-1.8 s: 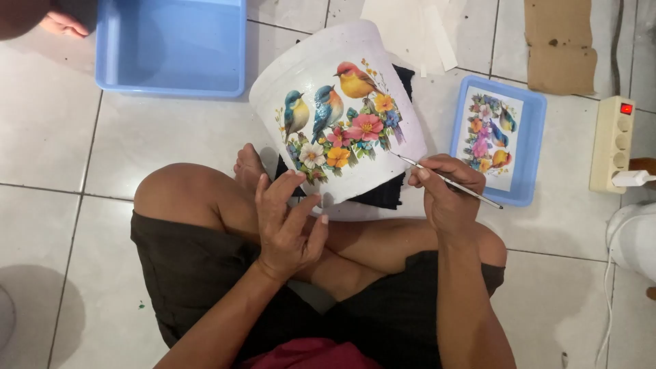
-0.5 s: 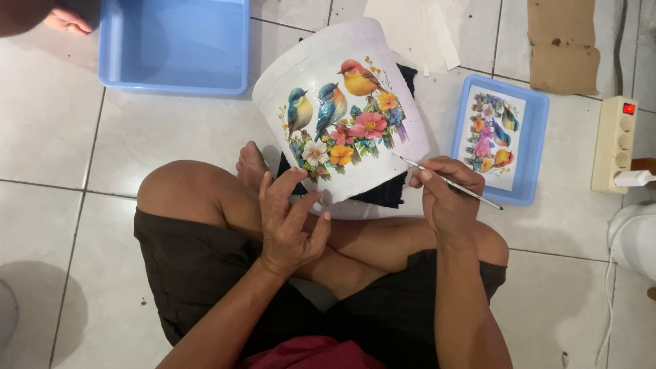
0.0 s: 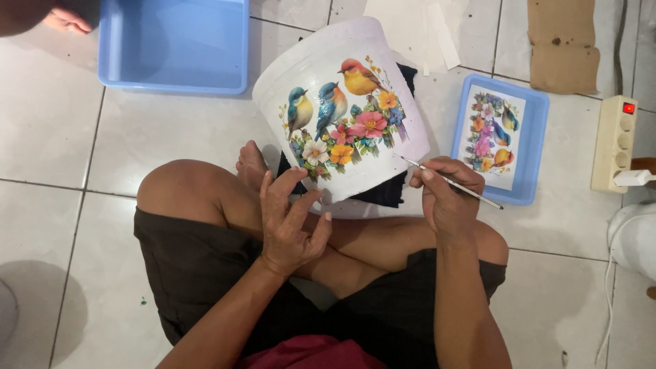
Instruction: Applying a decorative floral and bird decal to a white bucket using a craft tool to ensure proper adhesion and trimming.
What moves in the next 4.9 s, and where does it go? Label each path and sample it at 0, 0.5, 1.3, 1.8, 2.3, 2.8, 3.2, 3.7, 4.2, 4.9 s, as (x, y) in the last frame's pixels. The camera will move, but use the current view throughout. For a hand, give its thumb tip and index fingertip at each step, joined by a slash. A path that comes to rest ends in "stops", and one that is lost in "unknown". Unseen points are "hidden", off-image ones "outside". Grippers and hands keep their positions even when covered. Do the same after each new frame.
silver and black craft knife: (449, 181) (464, 199) (469, 205) (462, 205) (462, 208) (465, 214) (461, 213) (460, 210) (467, 212) (453, 182)
left hand: (330, 211)/(321, 194) (398, 205)/(394, 156) (382, 200)/(407, 196) (410, 204)/(416, 200) (390, 108)/(402, 148) (463, 10)/(449, 24) outside/(432, 39) (417, 39)/(458, 0) outside/(386, 36) (221, 170)/(257, 159)
right hand: (424, 172)/(428, 165) (448, 190)/(450, 183) (456, 194)/(457, 190) (445, 194)/(445, 187) (445, 196)/(444, 190) (451, 204)/(448, 199) (447, 204)/(444, 198) (445, 202)/(443, 195) (456, 197)/(451, 191) (434, 170)/(435, 164)

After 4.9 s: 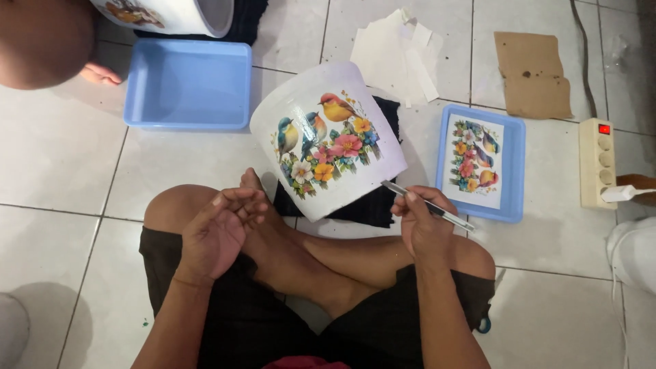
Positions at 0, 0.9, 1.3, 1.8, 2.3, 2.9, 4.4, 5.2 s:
silver and black craft knife: (428, 205) (420, 206) (421, 207) (421, 210) (424, 205) (428, 172) (427, 173) (453, 194)
left hand: (217, 197)/(250, 188) (219, 195)/(252, 186) (221, 195)/(253, 187) (220, 194)/(252, 188) (268, 213)/(255, 187) (378, 188)/(376, 171) (376, 188)/(376, 175) (375, 208)/(368, 189)
right hand: (410, 194)/(411, 189) (400, 193)/(402, 189) (401, 194)/(403, 189) (400, 193)/(402, 189) (401, 193)/(404, 187) (404, 177)/(404, 168) (402, 178)/(403, 171) (437, 192)/(435, 186)

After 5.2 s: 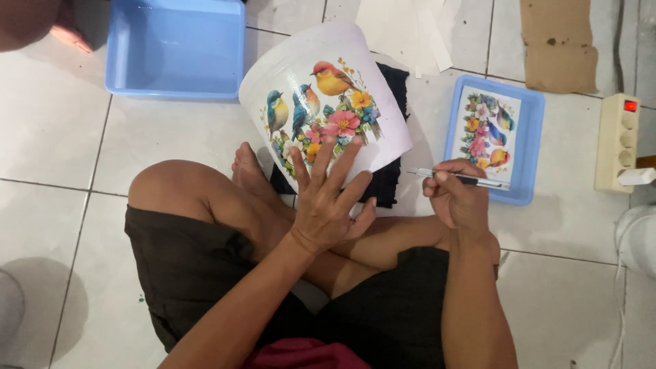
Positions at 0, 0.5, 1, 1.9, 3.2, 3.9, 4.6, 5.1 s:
white bucket with bird and flower decal: (325, 106) (325, 106) (325, 106) (325, 106) (325, 106) (328, 131) (339, 126) (341, 124)
silver and black craft knife: (458, 178) (430, 168) (432, 162) (431, 163) (441, 246) (370, 224) (390, 212) (386, 203)
left hand: (376, 194)/(370, 173) (360, 178)/(343, 153) (360, 180)/(336, 152) (362, 177)/(341, 155) (262, 191)/(261, 213) (285, 64)/(298, 78) (287, 68)/(300, 87) (285, 67)/(300, 87)
right hand: (441, 176)/(439, 168) (404, 167)/(406, 158) (407, 163)/(408, 158) (406, 163)/(407, 158) (423, 230)/(424, 221) (360, 203)/(365, 189) (384, 182)/(395, 182) (381, 175)/(390, 176)

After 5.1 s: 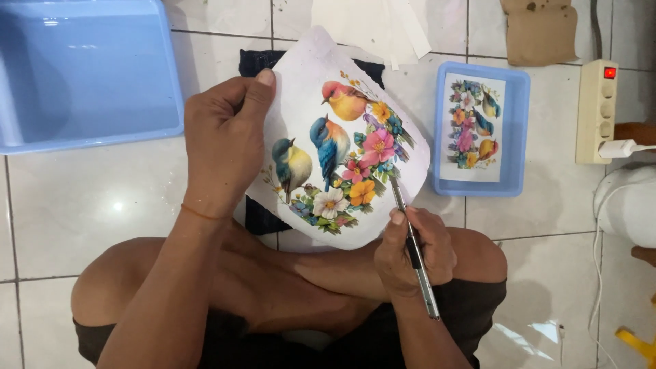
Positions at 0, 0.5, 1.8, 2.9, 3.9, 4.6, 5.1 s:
silver and black craft knife: (415, 247) (413, 246) (390, 255) (421, 252) (386, 264) (408, 268) (464, 229)
right hand: (404, 211)/(412, 209) (399, 211)/(411, 211) (388, 214)/(396, 219) (400, 224)/(414, 218) (380, 226)/(394, 230) (395, 239)/(399, 236) (435, 211)/(441, 206)

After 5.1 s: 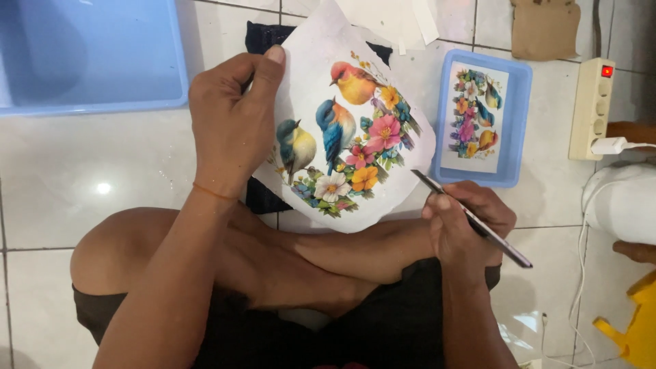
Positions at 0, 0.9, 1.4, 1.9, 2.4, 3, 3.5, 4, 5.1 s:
white bucket with bird and flower decal: (343, 120) (342, 124) (341, 125) (341, 125) (341, 126) (340, 128) (343, 129) (342, 129) (345, 107)
silver and black craft knife: (473, 218) (463, 190) (461, 190) (463, 190) (454, 206) (457, 200) (473, 170) (471, 164) (487, 193)
left hand: (273, 55)/(280, 71) (260, 63)/(270, 73) (260, 62)/(270, 72) (261, 64)/(269, 73) (260, 65)/(268, 73) (258, 65)/(266, 73) (261, 68)/(269, 76) (261, 67)/(270, 74) (249, 57)/(264, 91)
right hand: (443, 199)/(451, 194) (416, 188)/(424, 174) (412, 187)/(421, 177) (414, 187)/(423, 178) (413, 196)/(425, 187) (418, 195)/(430, 185) (426, 185)/(433, 170) (428, 180)/(434, 167) (440, 188)/(437, 183)

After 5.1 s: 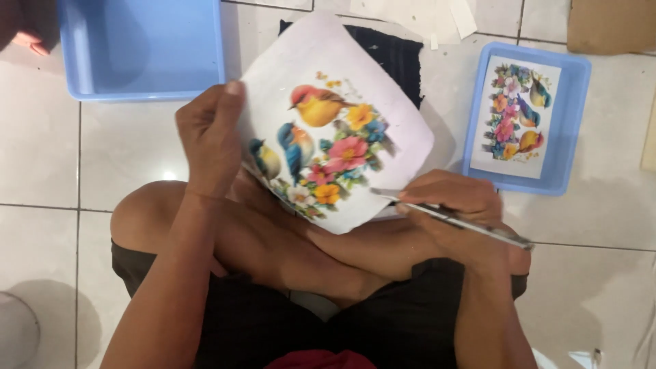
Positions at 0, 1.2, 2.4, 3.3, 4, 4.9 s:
white bucket with bird and flower decal: (328, 125) (334, 135) (335, 139) (337, 137) (323, 132) (323, 132)
silver and black craft knife: (453, 217) (471, 209) (435, 239) (426, 262) (473, 236) (464, 228)
left hand: (231, 86)/(247, 112) (228, 83)/(234, 128) (249, 74)/(262, 95) (250, 70)/(260, 100) (382, 236)/(358, 222) (381, 287)/(378, 295)
right hand: (402, 207)/(404, 203) (419, 202)/(426, 193) (395, 220)/(401, 212) (389, 239)/(393, 233) (443, 215)/(452, 209) (432, 210)/(440, 203)

